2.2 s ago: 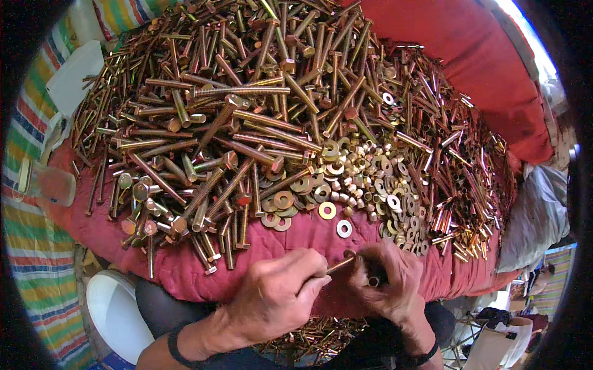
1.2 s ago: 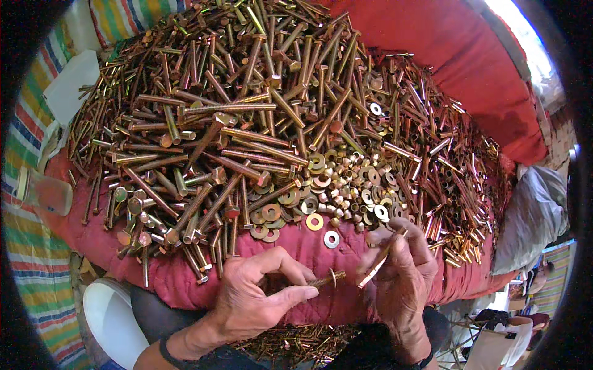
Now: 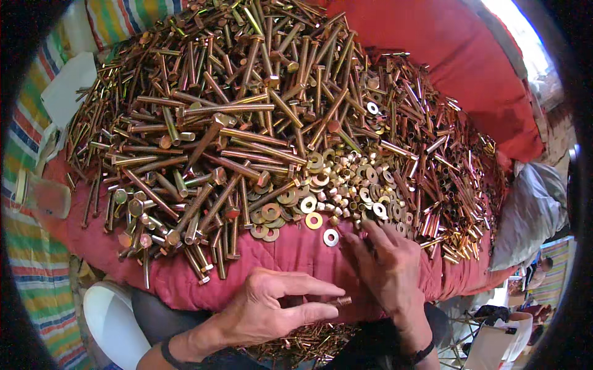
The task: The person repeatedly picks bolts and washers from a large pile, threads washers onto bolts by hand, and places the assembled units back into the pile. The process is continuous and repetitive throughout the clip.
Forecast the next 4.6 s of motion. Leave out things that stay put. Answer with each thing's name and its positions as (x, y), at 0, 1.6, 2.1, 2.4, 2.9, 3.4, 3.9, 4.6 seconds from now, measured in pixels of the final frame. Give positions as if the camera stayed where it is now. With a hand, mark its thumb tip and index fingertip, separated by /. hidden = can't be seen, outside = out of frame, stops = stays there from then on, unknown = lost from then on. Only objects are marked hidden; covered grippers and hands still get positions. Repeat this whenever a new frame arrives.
long brass hex bolt: (313, 302) (306, 292) (311, 303) (313, 302) (314, 302) (312, 299) hidden hidden
small brass cone nut: hidden (350, 287) (351, 300) (351, 296) (351, 296) (348, 296) hidden hidden
left hand: (333, 313)/(341, 286) (318, 297)/(315, 295) (327, 314)/(321, 302) (331, 310)/(322, 303) (330, 309)/(324, 301) (329, 309)/(325, 300) (331, 320)/(327, 313) (276, 197)/(278, 176)
right hand: (356, 238)/(366, 234) (348, 295)/(350, 274) (349, 304)/(349, 290) (365, 290)/(365, 291) (351, 300)/(354, 287) (345, 306)/(347, 278) (343, 321)/(337, 305) (407, 195)/(408, 173)

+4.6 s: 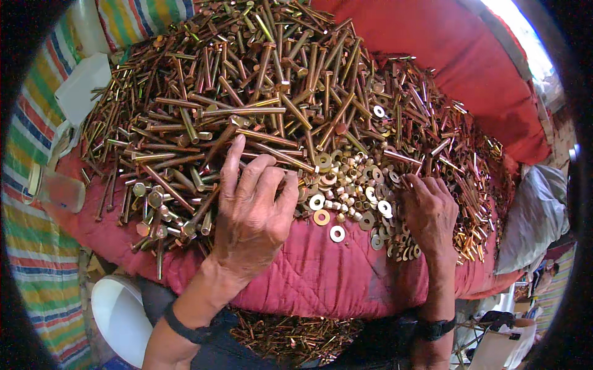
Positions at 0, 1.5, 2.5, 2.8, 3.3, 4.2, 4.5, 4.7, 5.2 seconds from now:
long brass hex bolt: hidden hidden (333, 262) (324, 271) (308, 295) (308, 276) (312, 252) (314, 266) (323, 262)
flat brass washer: (337, 234) hidden (339, 260) (336, 270) (324, 294) hidden hidden hidden hidden
copper-coloured metal sleeve: hidden (352, 238) (366, 270) (370, 269) (339, 295) (331, 271) (330, 247) (320, 265) (329, 261)
left hand: (286, 195)/(288, 175) (308, 223)/(309, 211) (322, 275)/(319, 273) (319, 275)/(310, 275) (321, 254)/(337, 274) (316, 280)/(322, 267) (333, 266)/(337, 239) (327, 274)/(332, 237) (330, 273)/(334, 249)
right hand: (412, 196)/(413, 175) (361, 255)/(363, 245) (360, 277)/(364, 255) (366, 279)/(362, 257) (352, 310)/(342, 292) (345, 236)/(345, 215) (360, 237)/(363, 223) (364, 240)/(368, 227) (374, 251)/(374, 238)

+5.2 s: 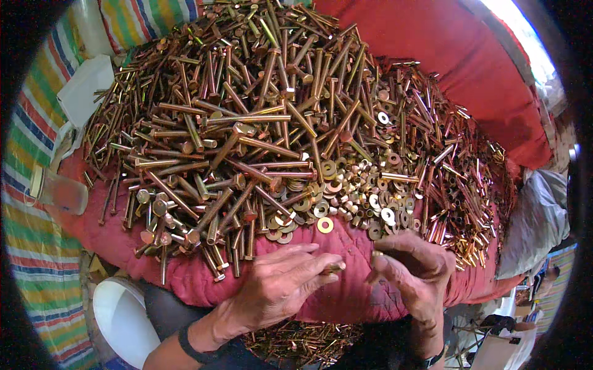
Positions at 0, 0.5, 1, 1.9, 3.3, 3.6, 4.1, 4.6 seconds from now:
long brass hex bolt: (326, 269) (324, 292) (322, 297) (324, 298) (335, 304) (331, 299) (326, 302) (326, 300)
copper-coloured metal sleeve: (332, 268) (340, 291) (340, 299) (344, 299) (349, 303) (343, 299) stops
small brass cone nut: (377, 255) (362, 289) (359, 297) (361, 297) (368, 302) (363, 297) stops
left hand: (333, 280)/(337, 256) (333, 303)/(337, 288) (331, 305)/(336, 299) (338, 300)/(335, 305) (345, 315)/(346, 302) (342, 309)/(339, 298) (341, 310)/(339, 299) (341, 305)/(339, 296)
right hand: (377, 259)/(377, 246) (362, 301)/(363, 281) (361, 313)/(356, 285) (359, 305)/(364, 290) (385, 297)/(376, 303) (355, 308)/(368, 291) (355, 308)/(362, 288) (353, 308)/(356, 289)

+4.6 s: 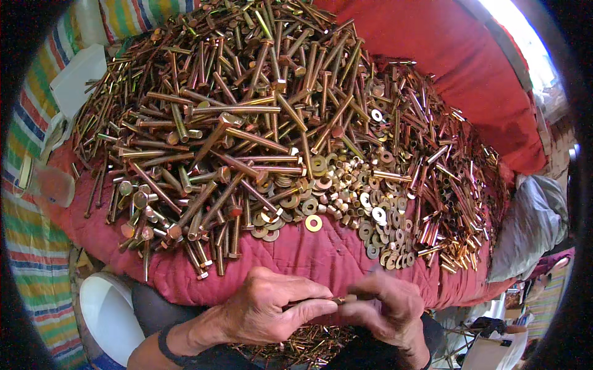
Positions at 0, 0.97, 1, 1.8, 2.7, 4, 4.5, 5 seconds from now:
long brass hex bolt: hidden hidden hidden hidden (315, 259) (308, 279) (302, 313) (296, 287)
flat brass washer: (313, 223) (313, 223) (313, 223) hidden (342, 244) (325, 277) hidden hidden
copper-coloured metal sleeve: hidden hidden hidden hidden (366, 267) (370, 277) (321, 314) (322, 288)
left hand: (329, 307)/(327, 298) (282, 215)/(283, 186) (285, 214)/(285, 186) (290, 229)/(297, 209) (297, 278)/(302, 270) (298, 282)/(298, 276) (317, 279)/(335, 279) (314, 297)/(321, 283)
right hand: (342, 309)/(345, 290) (397, 188)/(392, 172) (398, 189)/(394, 172) (327, 235)/(331, 222) (346, 251)/(353, 242) (358, 289)/(365, 265) (337, 276)/(340, 257) (334, 246)/(337, 234)

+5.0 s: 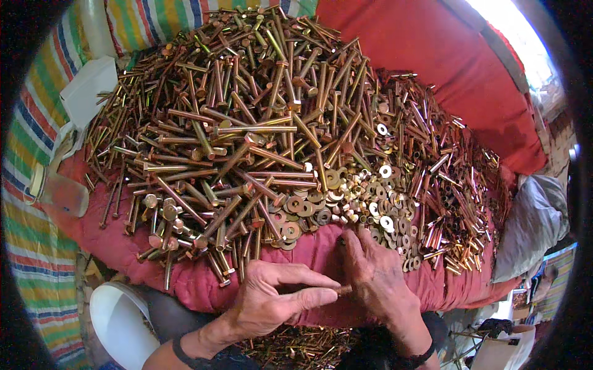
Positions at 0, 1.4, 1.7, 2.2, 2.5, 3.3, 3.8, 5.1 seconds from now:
long brass hex bolt: (313, 290) (322, 300) (322, 299) (324, 302) (323, 299) hidden hidden hidden
copper-coloured metal sleeve: (337, 290) (340, 301) (340, 300) (342, 304) (340, 300) hidden hidden hidden
left hand: (330, 299)/(336, 287) (335, 305)/(333, 301) (330, 305)/(330, 301) (332, 305)/(330, 303) (330, 304)/(328, 304) (241, 245)/(265, 221) (247, 220)/(266, 197) (259, 293)/(267, 276)
right hand: (345, 253)/(347, 241) (367, 296)/(367, 289) (354, 306)/(359, 290) (352, 311)/(357, 291) (354, 307)/(359, 287) (444, 256)/(443, 239) (434, 235)/(433, 221) (309, 247)/(304, 230)

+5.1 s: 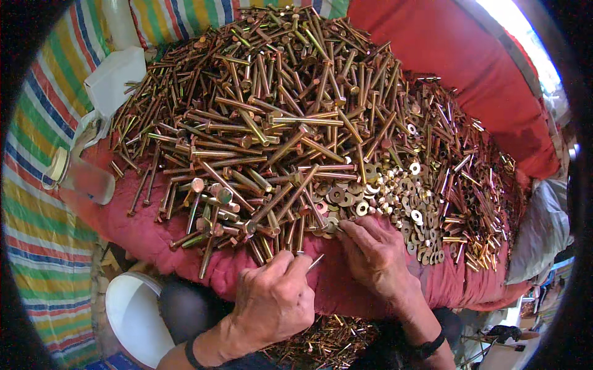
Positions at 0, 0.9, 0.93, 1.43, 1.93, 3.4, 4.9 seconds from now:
long brass hex bolt: (313, 264) (355, 256) (356, 256) (343, 255) (342, 265) (359, 265) (360, 288)
flat brass washer: hidden (367, 251) (367, 251) (350, 252) (350, 262) hidden hidden
copper-coloured metal sleeve: hidden (391, 279) (394, 279) (395, 269) (395, 258) (367, 262) (375, 284)
left hand: (297, 282)/(306, 265) (334, 282)/(350, 258) (333, 283)/(349, 259) (336, 266)/(342, 252) (337, 270)/(342, 259) (357, 273)/(368, 252) (373, 292)/(371, 283)
right hand: (345, 238)/(341, 221) (367, 274)/(367, 244) (368, 273)/(369, 242) (374, 276)/(375, 244) (386, 274)/(390, 242) (395, 240)/(398, 223) (414, 275)/(399, 282)

